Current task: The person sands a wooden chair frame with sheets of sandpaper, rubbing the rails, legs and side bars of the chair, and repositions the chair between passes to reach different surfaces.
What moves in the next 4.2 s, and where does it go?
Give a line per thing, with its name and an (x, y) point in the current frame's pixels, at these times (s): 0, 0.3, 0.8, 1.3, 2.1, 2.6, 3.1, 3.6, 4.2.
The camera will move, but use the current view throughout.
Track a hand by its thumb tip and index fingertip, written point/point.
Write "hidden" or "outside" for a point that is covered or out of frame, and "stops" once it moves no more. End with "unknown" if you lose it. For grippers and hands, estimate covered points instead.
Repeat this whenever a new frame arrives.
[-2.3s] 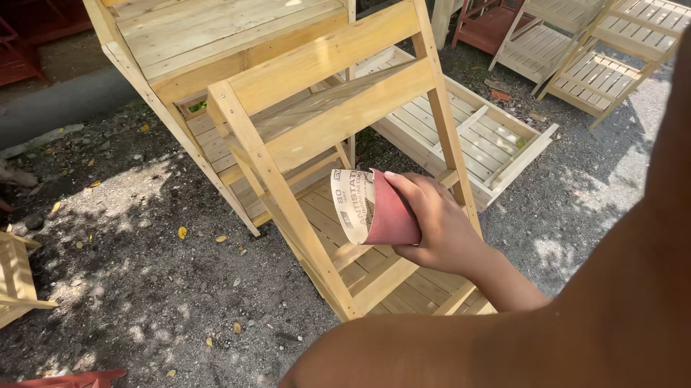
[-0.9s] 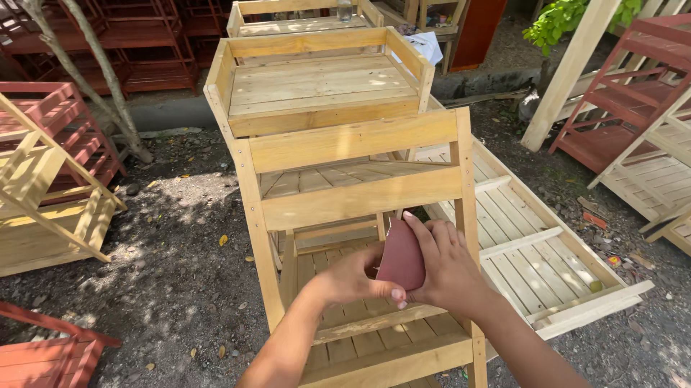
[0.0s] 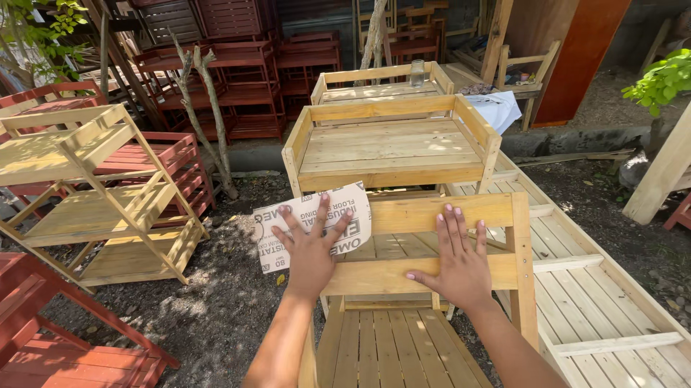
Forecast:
red sandpaper sheet with printed back: (313, 226) (381, 219) (368, 208) (302, 213) (432, 203) (425, 201) (425, 208) (284, 217) (284, 237)
left hand: (332, 248)/(353, 214) (384, 236)/(424, 220) (379, 230)/(414, 203) (314, 234)/(348, 206) (431, 228)/(454, 205) (419, 233)/(440, 210) (436, 240)/(455, 222) (297, 244)/(292, 226) (309, 271)/(295, 240)
right hand: (409, 275)/(446, 215) (418, 274)/(464, 217) (457, 271)/(499, 214) (453, 268)/(506, 215) (458, 266)/(512, 215) (460, 266)/(512, 215) (463, 265)/(514, 214) (458, 264)/(507, 214) (343, 281)/(358, 217)

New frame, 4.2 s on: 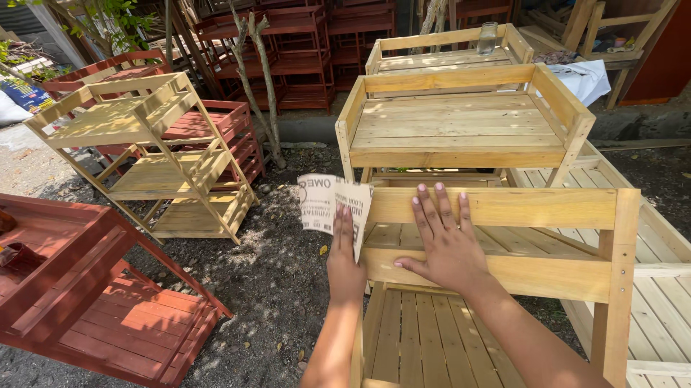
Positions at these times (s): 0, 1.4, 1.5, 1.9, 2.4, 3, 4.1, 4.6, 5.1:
red sandpaper sheet with printed back: (335, 210) (326, 216) (326, 223) (325, 234) outside outside outside outside outside
unpainted wooden chair-like frame with slatted shelves: (486, 307) (486, 307) (487, 310) (489, 309) (491, 323) (495, 345) outside outside outside
left hand: (358, 248)/(345, 214) (370, 218)/(361, 192) (368, 234)/(363, 207) (361, 216)/(352, 191) (370, 366)/(349, 347) outside outside outside outside
right hand: (393, 262)/(415, 196) (397, 264)/(420, 198) (397, 263)/(420, 198) (399, 260)/(421, 195) outside/(412, 345) outside/(416, 358) outside outside outside

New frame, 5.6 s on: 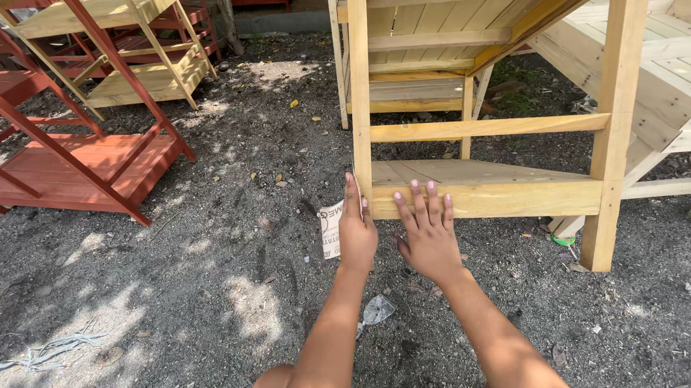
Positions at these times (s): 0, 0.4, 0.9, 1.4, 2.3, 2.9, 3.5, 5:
red sandpaper sheet with printed back: (335, 224) (331, 221) (331, 221) (331, 254) (362, 292) (347, 246) (365, 291) (376, 332)
left hand: (364, 205)/(349, 177) (371, 214)/(355, 178) (372, 230)/(363, 188) (376, 255)/(367, 220) (361, 250)/(367, 239) (357, 244)/(369, 236) (363, 249)/(373, 240) (372, 299)/(375, 292)
right hand: (394, 239)/(397, 194) (396, 243)/(398, 194) (407, 244)/(400, 195) (410, 245)/(400, 195) (412, 248)/(402, 196) (411, 248)/(403, 194) (414, 246)/(403, 195) (407, 278)/(416, 256)

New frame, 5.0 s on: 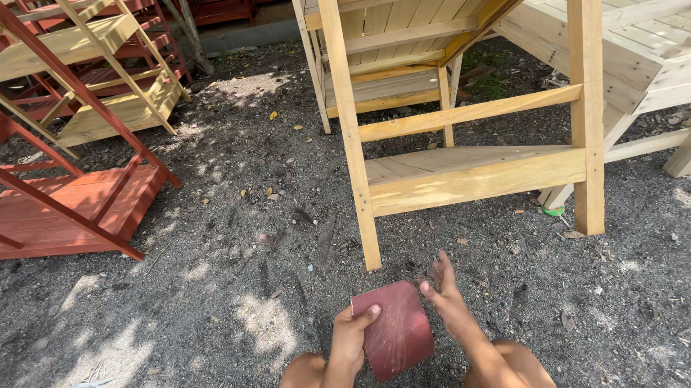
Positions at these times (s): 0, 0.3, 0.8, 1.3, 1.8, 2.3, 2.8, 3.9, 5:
red sandpaper sheet with printed back: (393, 329) (430, 280) (389, 273) (388, 246) (387, 263) (388, 271) (385, 252) (389, 271) (414, 287)
left hand: (383, 297)/(385, 290) (368, 244)/(348, 239) (374, 168)/(340, 147) (369, 174)/(342, 156) (368, 173)/(344, 157) (369, 173)/(343, 157) (367, 171)/(343, 157) (369, 169)/(346, 153) (371, 169)/(350, 152)
right hand: (416, 270)/(419, 247) (420, 255)/(408, 265) (382, 247)/(369, 248) (378, 244)/(368, 247) (382, 245)/(368, 245) (379, 248)/(370, 236) (374, 250)/(370, 235) (381, 252)/(373, 237) (376, 281)/(376, 234)

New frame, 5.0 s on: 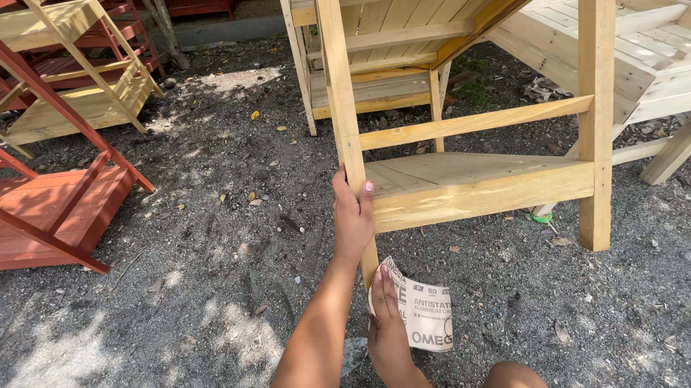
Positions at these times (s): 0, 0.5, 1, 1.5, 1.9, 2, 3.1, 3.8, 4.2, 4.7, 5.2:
red sandpaper sheet with printed back: (415, 308) (411, 312) (415, 295) (411, 307) (411, 306) (414, 325) (266, 306) (325, 300) (328, 312) (318, 279) (317, 278)
left hand: (368, 181)/(345, 161) (368, 181)/(345, 156) (368, 178)/(344, 154) (368, 176)/(346, 152) (367, 176)/(346, 153) (366, 177)/(347, 154) (326, 290)/(313, 254) (377, 258)/(366, 231) (381, 272)/(370, 244) (378, 259)/(366, 231) (377, 265)/(363, 234)
right hand: (372, 301)/(373, 251) (373, 282)/(380, 242) (370, 276)/(381, 237) (372, 286)/(379, 243) (373, 277)/(378, 248) (369, 279)/(376, 246) (396, 244)/(398, 201) (404, 237)/(395, 197) stops

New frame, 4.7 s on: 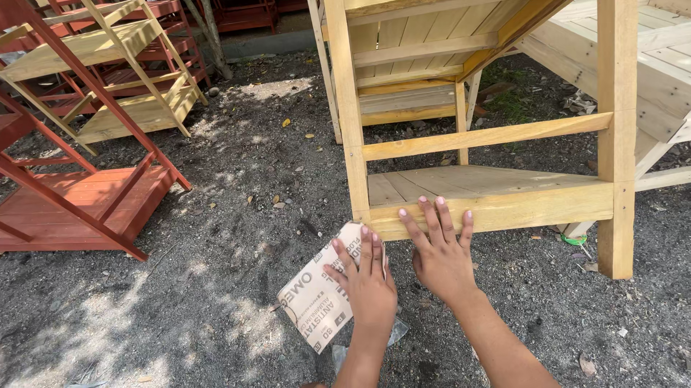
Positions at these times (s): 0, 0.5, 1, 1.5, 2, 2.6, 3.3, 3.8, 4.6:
red sandpaper sheet with printed back: (326, 287) (325, 285) (348, 308) (337, 253) (338, 257) (342, 279) (319, 220) (324, 209) (333, 262)
unpainted wooden chair-like frame with slatted shelves: (480, 106) (480, 108) (479, 102) (481, 90) (481, 91) (483, 85) (483, 88) (482, 87) (479, 81)
left hand: (387, 272)/(376, 243) (385, 277)/(372, 246) (379, 285)/(373, 258) (378, 271)/(364, 238) (375, 239)/(369, 211) (370, 238)/(358, 210) (350, 194)/(360, 184) (352, 194)/(361, 184) (371, 219)/(355, 197)
right hand: (419, 250)/(403, 212) (420, 250)/(402, 212) (416, 256)/(400, 213) (407, 190)/(419, 170) (404, 191)/(412, 150) (412, 190)/(415, 148) stops

